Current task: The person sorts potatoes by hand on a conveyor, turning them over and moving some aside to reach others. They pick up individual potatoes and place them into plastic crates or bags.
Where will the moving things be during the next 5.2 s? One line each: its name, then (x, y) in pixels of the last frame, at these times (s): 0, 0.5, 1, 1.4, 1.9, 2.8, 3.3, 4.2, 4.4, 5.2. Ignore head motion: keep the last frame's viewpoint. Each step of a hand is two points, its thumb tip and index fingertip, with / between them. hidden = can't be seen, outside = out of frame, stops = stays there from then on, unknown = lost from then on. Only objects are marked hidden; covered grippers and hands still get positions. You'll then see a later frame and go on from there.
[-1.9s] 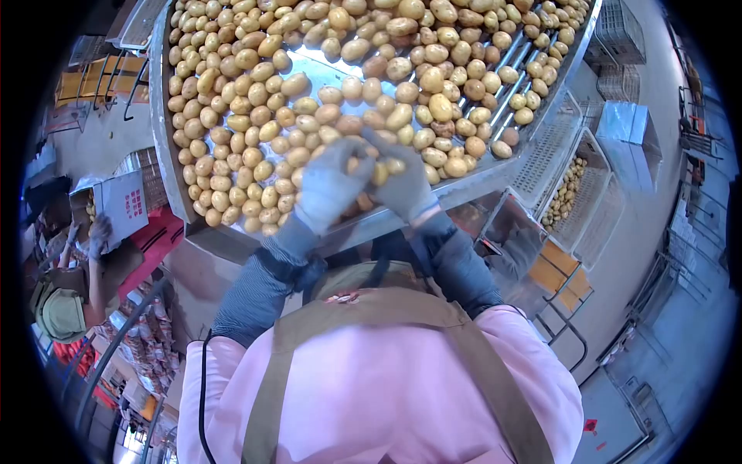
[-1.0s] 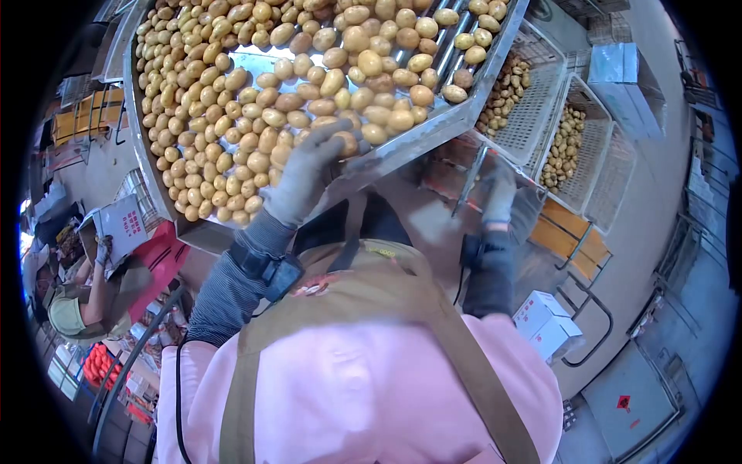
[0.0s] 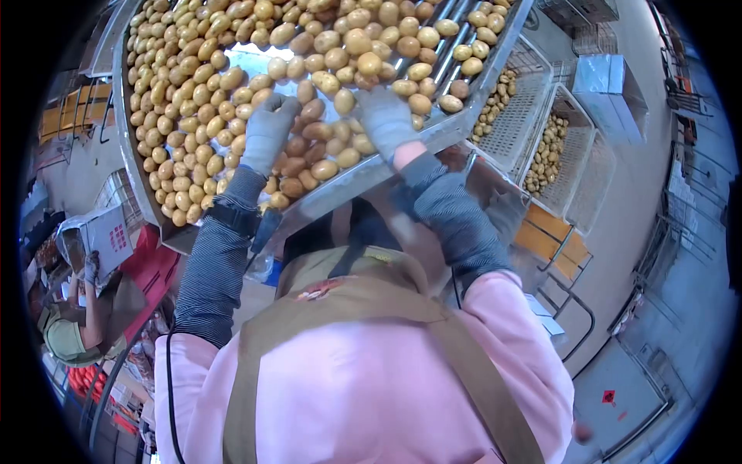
handful of small yellow potatoes: hidden (364, 64) (383, 149) (446, 188) (501, 202) hidden hidden hidden hidden hidden
brownish potato: hidden hidden hidden hidden hidden (327, 123) (352, 147) (394, 190) (493, 116) hidden
left hand: (298, 105)/(296, 105) (333, 80)/(340, 69) (358, 122)/(370, 102) (433, 140)/(438, 112) (305, 96)/(318, 72) (246, 191)/(240, 177) (262, 102)/(261, 102) (294, 208)/(291, 194) (217, 243)/(217, 235) (185, 225)/(184, 220)
right hand: (360, 113)/(364, 101) (375, 42)/(369, 28) (375, 147)/(375, 123) (442, 179)/(447, 152) (515, 190)/(507, 175) (323, 116)/(321, 108) (321, 139)/(319, 127) (393, 180)/(382, 170) (460, 117)/(475, 90) (185, 215)/(171, 204)

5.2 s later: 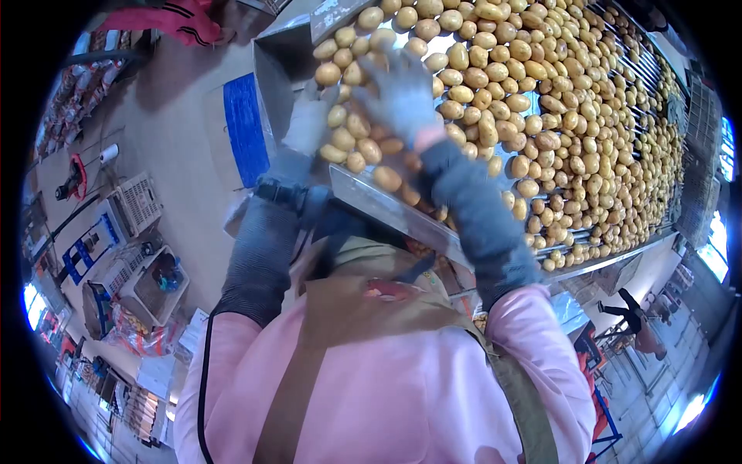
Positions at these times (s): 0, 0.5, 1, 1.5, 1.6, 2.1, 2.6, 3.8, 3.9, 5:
tan potato: hidden hidden hidden hidden hidden hidden hidden (474, 284) (467, 325) hidden
left hand: (338, 88)/(330, 76) (318, 71)/(314, 65) (332, 91)/(324, 76) (324, 81)/(314, 70) (321, 98)/(312, 78) (335, 103)/(334, 80) (384, 110)/(385, 100) (420, 235)/(429, 220) (393, 205)/(399, 191) (432, 151)/(434, 143)
right hand: (365, 92)/(372, 64) (400, 78)/(403, 59) (397, 181)/(401, 150) (371, 124)/(377, 90) (397, 170)/(411, 131) (430, 50)/(443, 22) (408, 193)/(418, 163) (461, 276)/(471, 253) (465, 306)/(471, 293) (470, 149)/(480, 128)

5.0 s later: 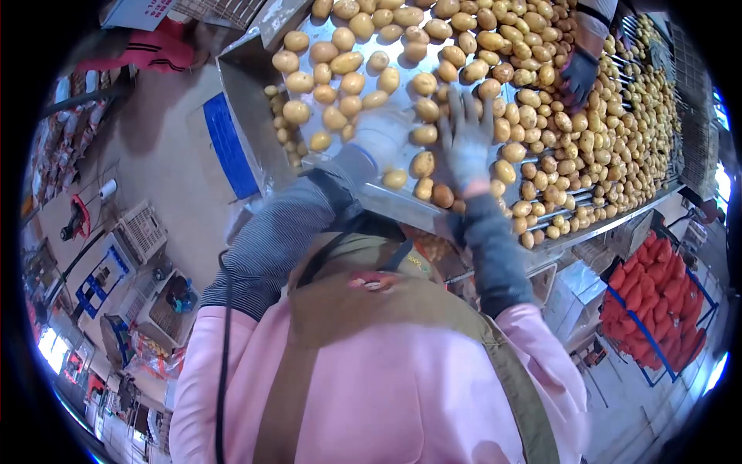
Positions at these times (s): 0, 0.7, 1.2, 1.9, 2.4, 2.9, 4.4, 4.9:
handful of small potatoes: hidden hidden hidden (464, 144) (493, 314) (486, 324) hidden hidden
left hand: (401, 129)/(403, 120) (377, 81)/(379, 68) (404, 41)/(405, 24) (482, 104)/(478, 81) (409, 87)/(423, 78) (420, 147)/(428, 148) (406, 200)/(401, 181) (443, 188)/(432, 165)
right hand: (437, 118)/(443, 95) (417, 73)/(427, 43) (460, 22)/(455, 26) (466, 137)/(468, 115) (494, 302)/(495, 300) (490, 325)/(490, 315) (465, 304)/(470, 290) (459, 245)/(466, 227)

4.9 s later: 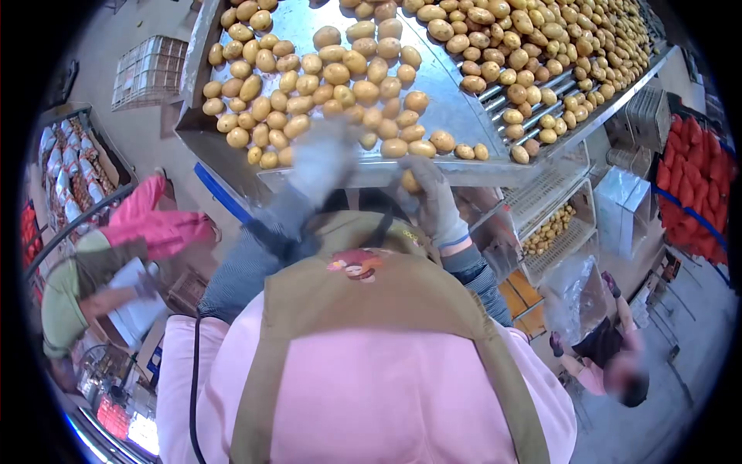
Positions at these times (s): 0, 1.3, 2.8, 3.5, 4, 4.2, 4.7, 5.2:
left hand: (365, 137)/(348, 122) (370, 138)/(359, 112) (281, 177)/(284, 163) (242, 116)/(243, 107) (238, 129)/(235, 124) (311, 164)/(309, 152) (311, 164)/(309, 154) (217, 121)/(207, 117)
right hand: (409, 184)/(400, 161) (381, 153)/(373, 129) (354, 85)/(348, 58) (311, 119)/(298, 94) (317, 70)/(315, 46) (357, 135)/(358, 97) (259, 122)/(242, 102) (308, 106)/(307, 95)

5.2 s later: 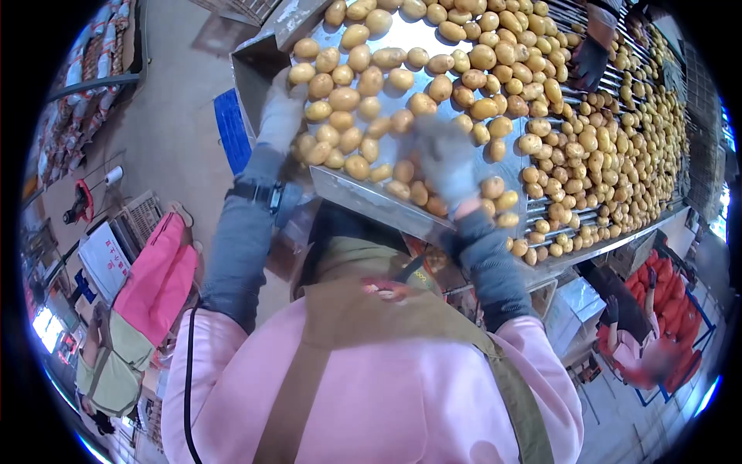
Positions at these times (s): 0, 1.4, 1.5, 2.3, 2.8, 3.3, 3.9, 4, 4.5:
left hand: (300, 83)/(288, 69) (476, 132)/(485, 121) (475, 121)/(477, 101) (483, 92)/(485, 88) (532, 102)/(546, 96) (554, 123)/(557, 116) (502, 169)/(503, 168) (504, 167)/(506, 165) (571, 125)/(574, 110)
right hand: (419, 144)/(423, 132) (498, 205)/(510, 194) (491, 194)/(493, 185) (551, 145)/(553, 143) (516, 199)/(530, 190) (534, 165)/(538, 162) (545, 149)/(558, 149) (548, 149)/(561, 150) (564, 157)/(569, 151)

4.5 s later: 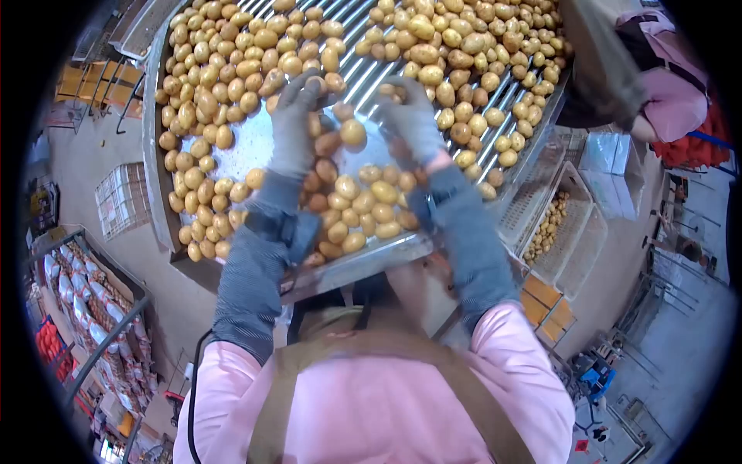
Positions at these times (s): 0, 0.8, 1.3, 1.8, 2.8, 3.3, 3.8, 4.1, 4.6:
handful of small yellow potatoes: hidden (394, 158) (386, 175) (500, 294) hidden hidden hidden hidden hidden
oval yellow potato: hidden hidden hidden hidden hidden (277, 247) (257, 285) hidden hidden
left hand: (323, 92)/(319, 73) (368, 43)/(363, 32) (381, 160)/(386, 142) (496, 297)/(511, 282) (427, 199)/(430, 186) (248, 246)/(276, 221) (247, 270)/(257, 275) (256, 252)/(264, 248) (252, 202)/(238, 179)
right hand: (383, 101)/(383, 89) (416, 141)/(396, 135) (394, 160)/(369, 151) (498, 288)/(503, 279) (498, 266)/(500, 258) (297, 204)/(283, 181) (318, 231)/(308, 218) (329, 237)/(328, 211) (376, 155)/(375, 125)

